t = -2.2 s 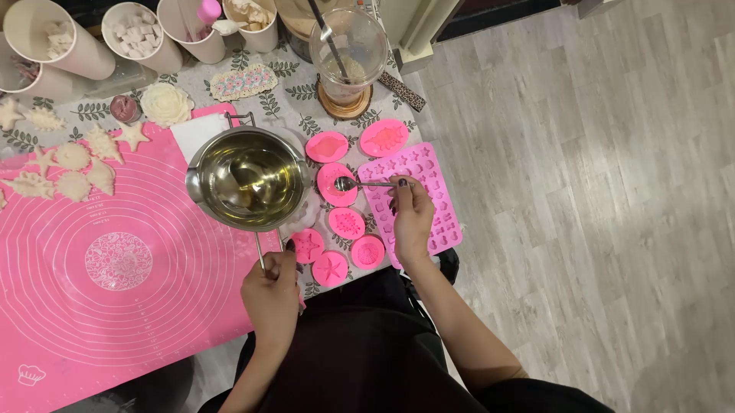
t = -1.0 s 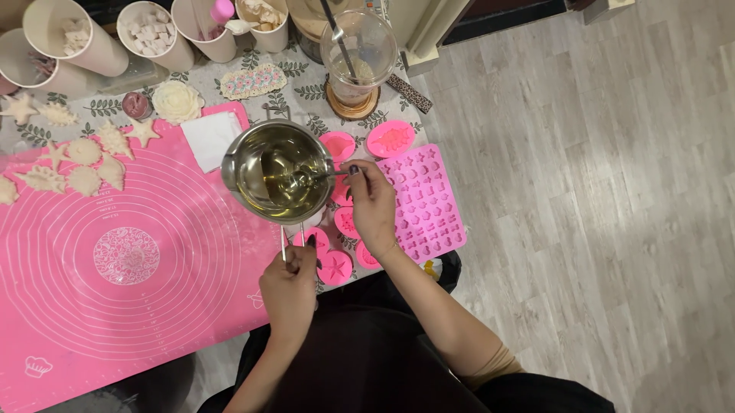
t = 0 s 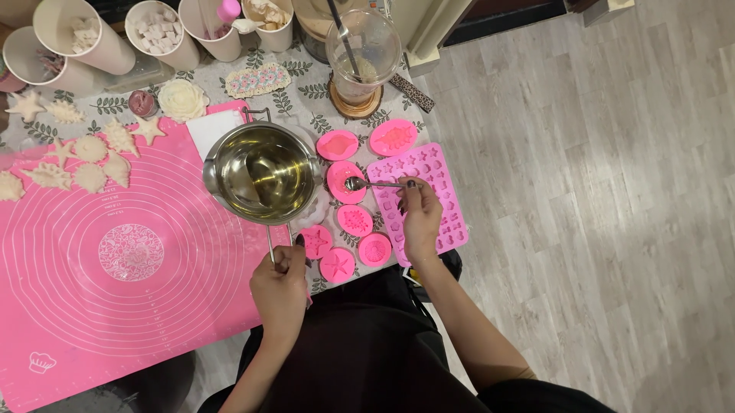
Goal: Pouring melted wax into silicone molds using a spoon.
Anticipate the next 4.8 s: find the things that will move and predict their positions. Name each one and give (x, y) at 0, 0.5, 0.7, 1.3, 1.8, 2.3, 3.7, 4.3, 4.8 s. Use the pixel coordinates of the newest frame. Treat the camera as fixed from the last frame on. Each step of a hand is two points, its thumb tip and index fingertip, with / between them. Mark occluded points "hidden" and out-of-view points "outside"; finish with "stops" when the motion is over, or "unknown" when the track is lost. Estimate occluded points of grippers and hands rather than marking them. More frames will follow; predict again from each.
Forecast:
steel melting pot: (262, 173) (262, 175) (263, 175) (279, 173) (270, 172) (266, 170) (269, 170) (279, 170) (277, 171)
small metal spoon: (374, 184) (368, 189) (368, 188) (324, 177) (348, 172) (374, 181) (365, 151) (326, 179) (322, 184)
right hand: (411, 185)/(400, 181) (386, 206)/(377, 195) (391, 202)/(382, 191) (354, 169)/(343, 166) (389, 165)/(377, 161) (411, 177)/(400, 173) (412, 151)/(399, 147) (359, 170)/(347, 169) (355, 172)/(343, 172)

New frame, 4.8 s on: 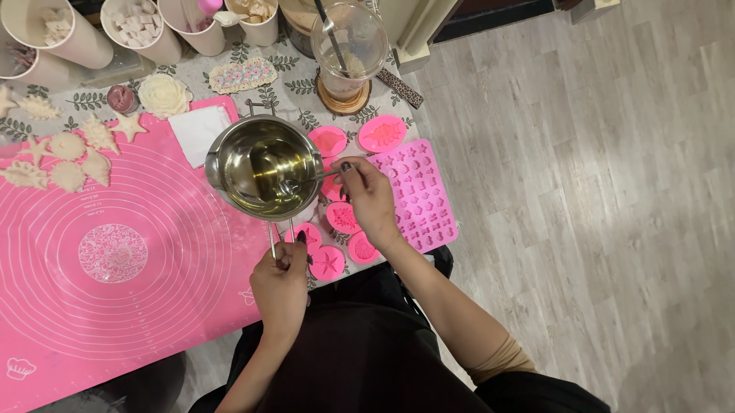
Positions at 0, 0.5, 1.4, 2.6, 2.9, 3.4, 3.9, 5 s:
steel melting pot: (265, 168) (254, 169) (253, 168) (249, 173) (242, 174) (208, 182) (221, 192) (249, 203)
small metal spoon: (312, 180) (362, 171) (368, 179) (369, 178) (384, 174) (401, 181) (332, 177) (303, 209)
left hand: (300, 244)/(304, 260) (291, 246)/(296, 260) (293, 245)/(297, 261) (289, 250)/(294, 263) (285, 251)/(289, 267) (256, 254)/(263, 269) (240, 270)/(249, 285) (259, 281)/(254, 299)
right hand: (345, 168)/(334, 168) (402, 168)/(389, 164) (397, 179)/(388, 173) (408, 182)/(397, 176) (422, 182)/(412, 175) (439, 190)/(429, 183) (377, 177)/(363, 172) (336, 205)/(325, 201)

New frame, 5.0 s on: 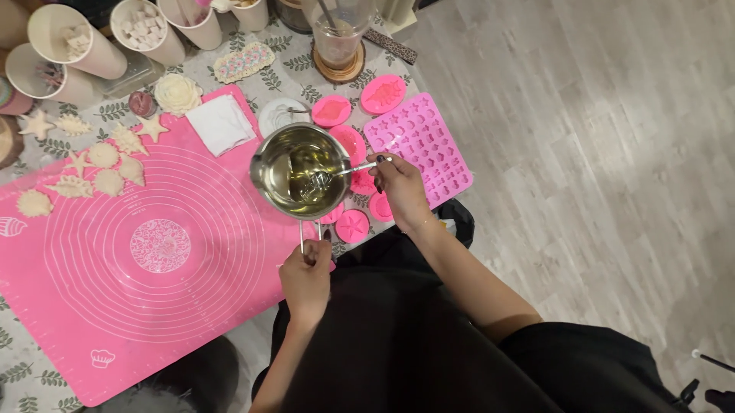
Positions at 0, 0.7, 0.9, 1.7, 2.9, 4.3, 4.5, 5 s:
steel melting pot: (301, 171) (302, 174) (304, 173) (310, 174) (314, 171) (318, 169) (329, 166) (328, 166)
small metal spoon: (349, 171) (400, 170) (402, 170) (401, 156) (382, 164) (389, 150) (371, 160) (370, 164)
left hand: (324, 242)/(322, 260) (338, 242)/(341, 256) (341, 242)/(344, 256) (344, 242)/(346, 256) (351, 237)/(353, 249) (354, 235)/(357, 248) (362, 235)/(363, 248) (361, 235)/(363, 249)
right hand: (380, 160)/(368, 160) (435, 164)/(424, 163) (436, 165)/(425, 164) (445, 152)/(431, 149) (418, 153)/(405, 151) (429, 142)/(415, 139) (400, 150)/(389, 147) (403, 154)/(390, 152)

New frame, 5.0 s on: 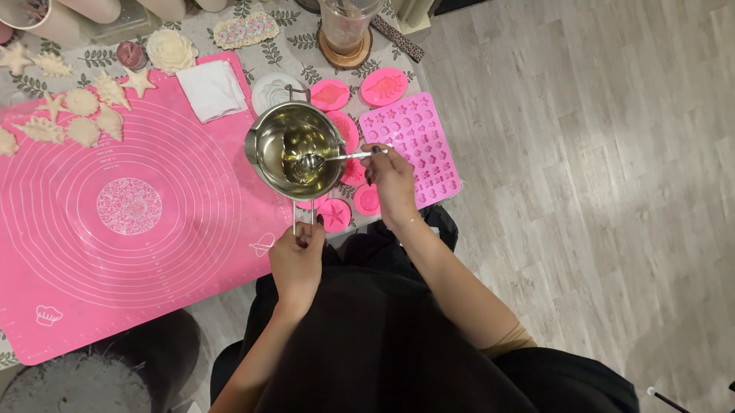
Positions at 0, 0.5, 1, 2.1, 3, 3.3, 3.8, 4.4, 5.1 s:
steel melting pot: (295, 150) (273, 149) (280, 151) (293, 150) (287, 152) (288, 152) (298, 151) (277, 150) (279, 150)
small metal spoon: (341, 157) (373, 162) (368, 174) (342, 159) (368, 174) (361, 147) (330, 162) (370, 157) (368, 168)
left hand: (317, 226)/(317, 241) (301, 223)/(302, 238) (306, 224)/(305, 240) (314, 224)/(313, 241) (309, 225)/(309, 240) (310, 225)/(310, 239) (318, 225)/(316, 240) (303, 223)/(305, 237) (304, 223)/(305, 238)
right hand: (375, 152)/(363, 148) (411, 160)/(399, 156) (389, 180)/(380, 172) (379, 153)/(365, 150) (387, 182)/(378, 174) (402, 148)/(389, 144) (358, 153)/(345, 152) (407, 154)/(392, 150) (386, 179)/(377, 169)

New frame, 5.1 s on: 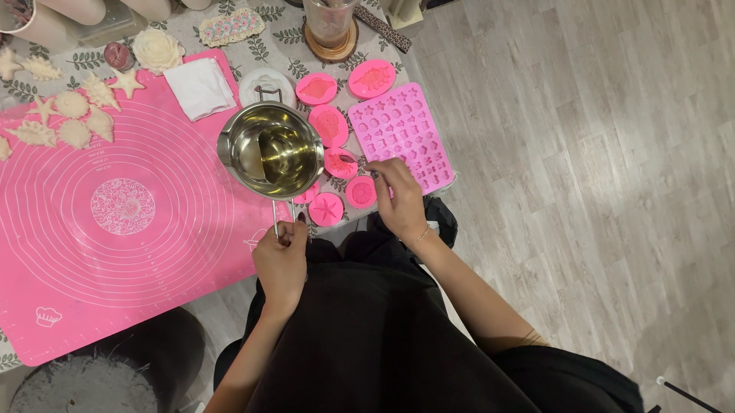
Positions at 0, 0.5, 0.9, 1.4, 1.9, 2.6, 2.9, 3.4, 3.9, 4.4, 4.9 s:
steel melting pot: (272, 150) (279, 151) (289, 150) (274, 151) (273, 149) (270, 148) (274, 149) (278, 147) (268, 148) (265, 149) (262, 149)
small metal spoon: (361, 165) (353, 138) (325, 159) (358, 155) (368, 158) (362, 161) (356, 132) (318, 155) (361, 151) (367, 158) (358, 168)
right hand: (379, 175)/(370, 166) (391, 137)/(378, 132) (355, 148)/(342, 148) (395, 151)/(380, 147) (402, 159)/(390, 154) (387, 169)/(375, 160) (400, 126)/(384, 123) (351, 143)/(338, 144) (396, 148)/(383, 144) (400, 156)/(389, 151) (376, 177)/(366, 169)

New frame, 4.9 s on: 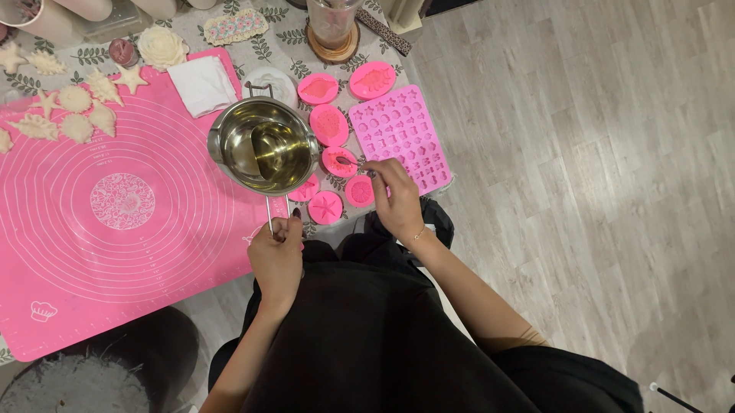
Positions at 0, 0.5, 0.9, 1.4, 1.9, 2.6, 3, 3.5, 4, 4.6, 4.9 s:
steel melting pot: (263, 146) (264, 147) (264, 147) (253, 169) (266, 206) (305, 200) (300, 200) (301, 204) (300, 204) (306, 197) (299, 199)
small metal spoon: (358, 165) (374, 155) (389, 158) (392, 191) (385, 191) (343, 198) (363, 188) (386, 193) (380, 188) (344, 193) (370, 187)
left hand: (294, 217)/(297, 233) (295, 218)/(299, 235) (296, 219)/(301, 235) (288, 244)/(292, 259) (294, 274)/(299, 292) (326, 269)/(327, 282) (325, 266)/(327, 277) (327, 268)/(328, 279) (327, 267)/(328, 277) (333, 262)/(333, 271) (327, 262)/(327, 271)
right hand: (376, 175)/(366, 166) (412, 159)/(401, 152) (429, 164)/(418, 157) (425, 193)/(416, 190) (422, 197)/(411, 192) (368, 187)/(357, 186) (398, 183)/(384, 179) (417, 192)/(405, 188) (413, 191)/(401, 185) (375, 181)/(362, 180) (402, 181)/(389, 177)

